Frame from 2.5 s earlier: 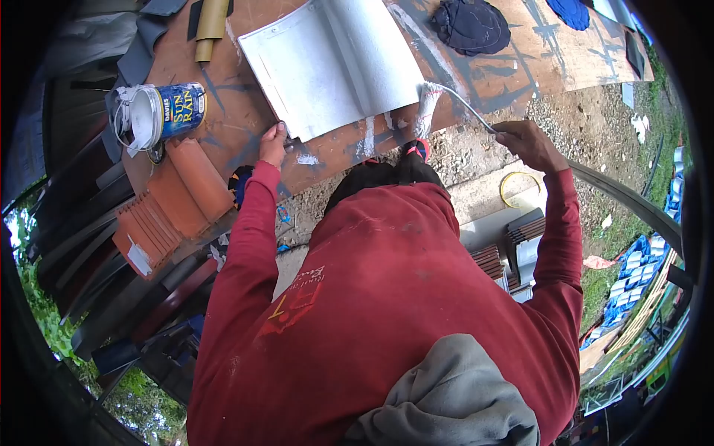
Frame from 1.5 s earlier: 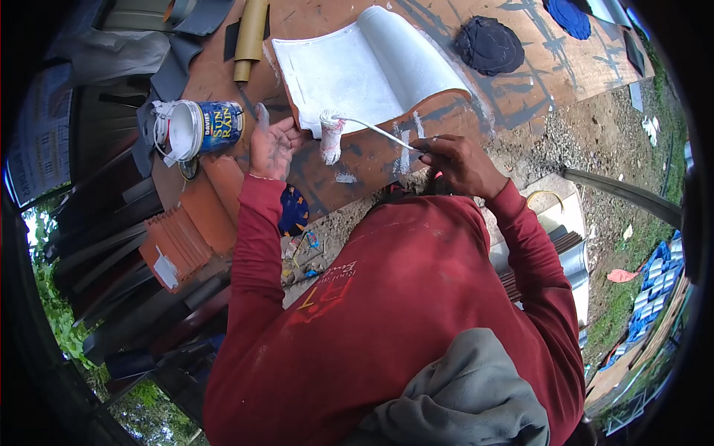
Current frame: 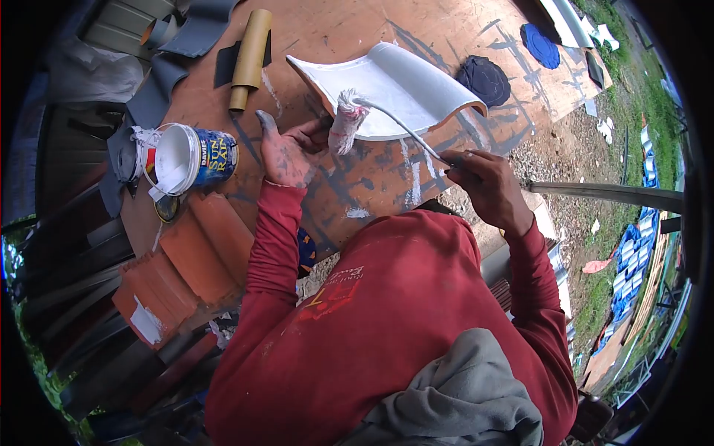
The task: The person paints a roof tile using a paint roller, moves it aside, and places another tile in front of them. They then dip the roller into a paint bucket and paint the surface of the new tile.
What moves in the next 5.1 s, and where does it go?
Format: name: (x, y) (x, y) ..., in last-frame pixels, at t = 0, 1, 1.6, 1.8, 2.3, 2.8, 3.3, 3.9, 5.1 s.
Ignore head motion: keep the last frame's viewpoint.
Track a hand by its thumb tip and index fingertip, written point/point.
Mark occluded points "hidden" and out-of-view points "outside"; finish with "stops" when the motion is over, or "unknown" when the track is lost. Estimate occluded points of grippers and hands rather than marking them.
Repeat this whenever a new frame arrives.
small paint roller: (346, 123) (470, 116) (466, 108) (498, 101) (502, 100) (479, 90) (463, 113) (426, 180) (281, 79)
white-painted roof tile: (385, 93) (403, 85) (413, 84) (420, 82) (428, 86) (427, 85) (419, 94) (383, 121) (374, 116)
left hand: (253, 112)/(332, 120) (243, 83)/(323, 91) (238, 93)/(318, 94) (239, 98)/(317, 95) (239, 103)/(315, 95) (244, 103)/(319, 100) (254, 137)/(332, 131) (316, 183)/(353, 183) (299, 156)/(324, 159)
right hand: (452, 175)/(442, 154) (528, 137)/(520, 130) (523, 109)/(516, 112) (541, 116)/(531, 123) (531, 145)/(520, 149) (520, 130)/(508, 132) (509, 146)/(497, 143) (466, 160)/(467, 158) (347, 111)/(350, 106)

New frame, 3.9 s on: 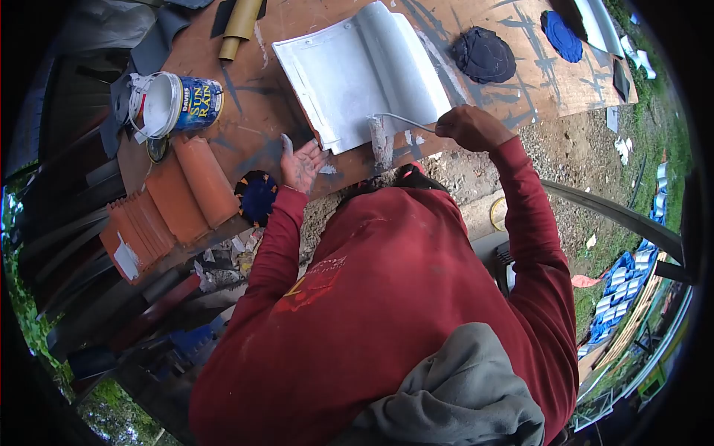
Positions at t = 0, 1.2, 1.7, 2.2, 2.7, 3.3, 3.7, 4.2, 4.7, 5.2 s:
small paint roller: (380, 142) (250, 33) (262, 71) (252, 120) (141, 106) (164, 120) stops
white-painted roof tile: (357, 78) (354, 74) (360, 74) (360, 74) (360, 74) (360, 74) (360, 74) (360, 74) (364, 74) outside
left hand: (281, 134)/(323, 138) (274, 107)/(302, 113) (248, 124)/(273, 114) (255, 147)/(265, 142) (250, 189)/(255, 184) (277, 194)/(268, 185) (257, 187)/(260, 184) (290, 156)/(315, 152) (298, 158)/(323, 152) (393, 13)/(411, 37)
right hand: (441, 130)/(443, 129) (316, 65)/(322, 61) (331, 101)/(329, 108) (349, 161)/(351, 152) (191, 131)/(193, 120) (219, 139)/(211, 127) (268, 109)/(277, 85) outside/(438, 15) outside/(382, 5) outside

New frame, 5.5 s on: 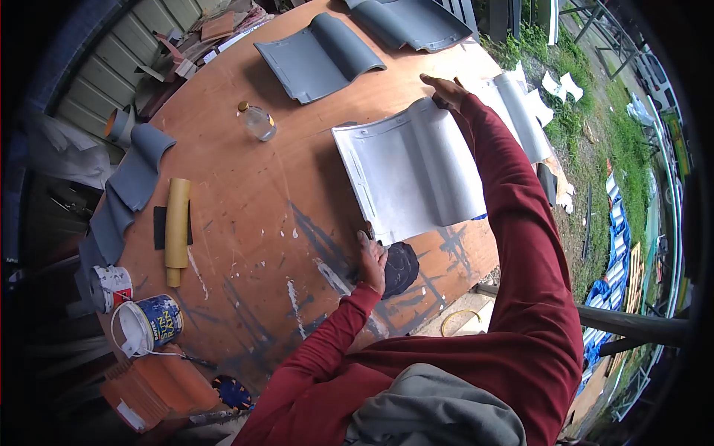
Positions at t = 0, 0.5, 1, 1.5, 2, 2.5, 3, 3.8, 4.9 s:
white-painted roof tile: (411, 173) (408, 158) stops
terracotta roof tile: (176, 382) (176, 382) (176, 382) (176, 382) (178, 373) (171, 389) (163, 406) (276, 308) (263, 323)
left hand: (356, 235)/(373, 240) (315, 264)/(330, 256) (223, 385)/(221, 379) (157, 390)/(151, 391) (159, 374)/(153, 376) (156, 400)/(153, 401) (154, 421)/(154, 417) (242, 320)/(236, 315) (323, 387)/(326, 368)
right hand: (420, 74)/(427, 84) (431, 72)/(433, 73) (280, 319)/(280, 306) (198, 402)/(200, 391) (193, 390)/(205, 372) (195, 405)/(202, 384) (196, 425)/(192, 397) (309, 317)/(327, 295) (330, 357)/(343, 341)

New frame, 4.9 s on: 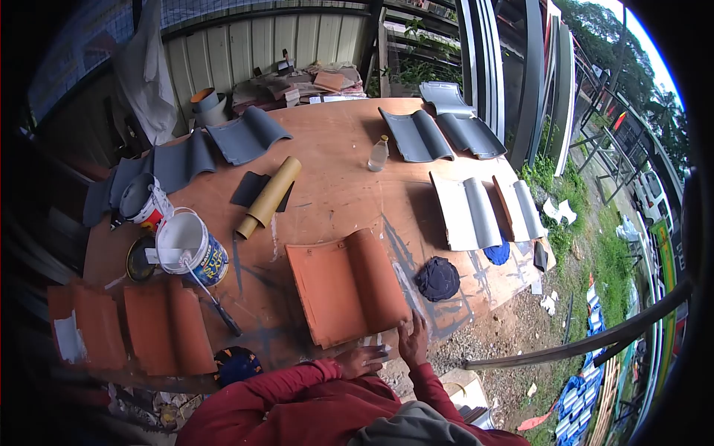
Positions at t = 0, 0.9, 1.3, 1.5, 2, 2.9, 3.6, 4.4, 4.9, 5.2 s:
small paint roller: (185, 256) (184, 258) (181, 241) (177, 244) (180, 251) (159, 254) (153, 257) (205, 234) (357, 294) (337, 292)
left hand: (379, 362)/(382, 347) (230, 371)/(230, 365) (242, 364)/(240, 357) (243, 366)/(241, 358) (240, 364)/(240, 358) (244, 365)/(242, 359) (242, 364)/(242, 360) (241, 358)/(241, 356) (236, 345)/(234, 345) unknown
right hand: (400, 325)/(415, 310) (217, 318)/(221, 301) (232, 277)/(230, 265) (211, 227)/(209, 221) (183, 209)/(182, 209) (170, 223)/(175, 224) (192, 244)/(195, 245) (242, 306)/(248, 299) (418, 311)/(412, 305) (386, 275)/(382, 276)

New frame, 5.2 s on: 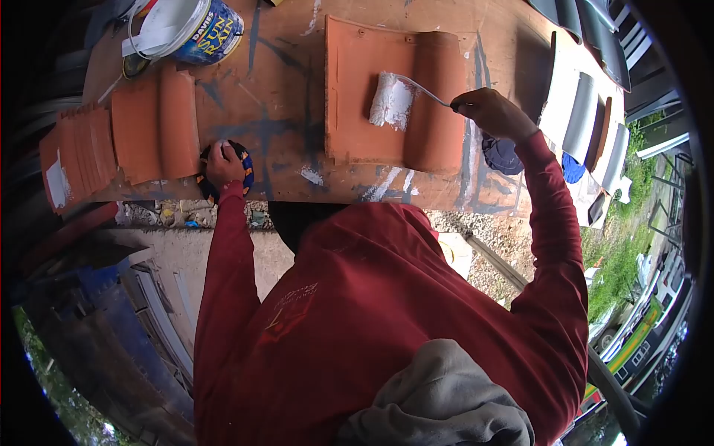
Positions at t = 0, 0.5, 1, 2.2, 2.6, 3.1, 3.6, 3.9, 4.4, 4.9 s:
small paint roller: (383, 98) (418, 101) (381, 81) (409, 126) (409, 134) (393, 141) (345, 146) (380, 150) (420, 158) (418, 95)
right hand: (461, 107)/(454, 105) (495, 106)/(489, 105) (460, 143)/(458, 132) (479, 145)/(480, 145) (482, 153)/(481, 153) (468, 168)/(467, 166) (431, 171)/(427, 170) (459, 176)/(452, 171) (497, 188)/(494, 185) (505, 123)/(503, 115)

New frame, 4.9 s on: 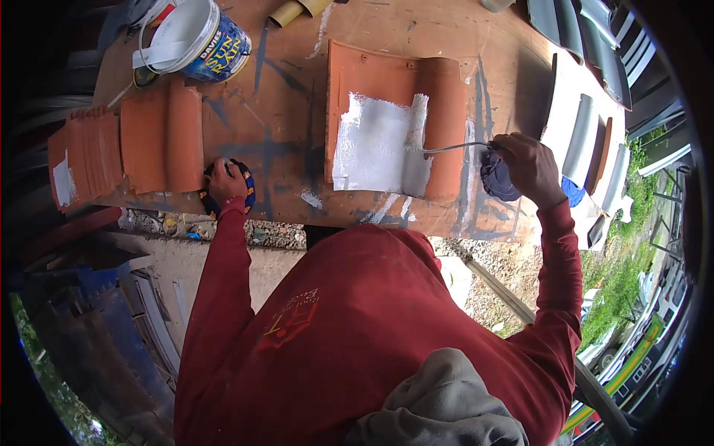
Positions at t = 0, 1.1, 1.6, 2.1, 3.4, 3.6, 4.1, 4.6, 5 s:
small paint roller: (416, 124) (376, 70) (350, 67) (361, 68) (343, 25) (337, 9) (422, 68) (413, 66) (358, 108)
right hand: (501, 151)/(499, 143) (462, 66)/(458, 62) (440, 59)/(435, 57) (446, 58)/(442, 57) (426, 56)/(434, 71) (434, 53)/(438, 66) (447, 136)/(446, 125) (455, 153)/(459, 128) (437, 127)/(438, 126)

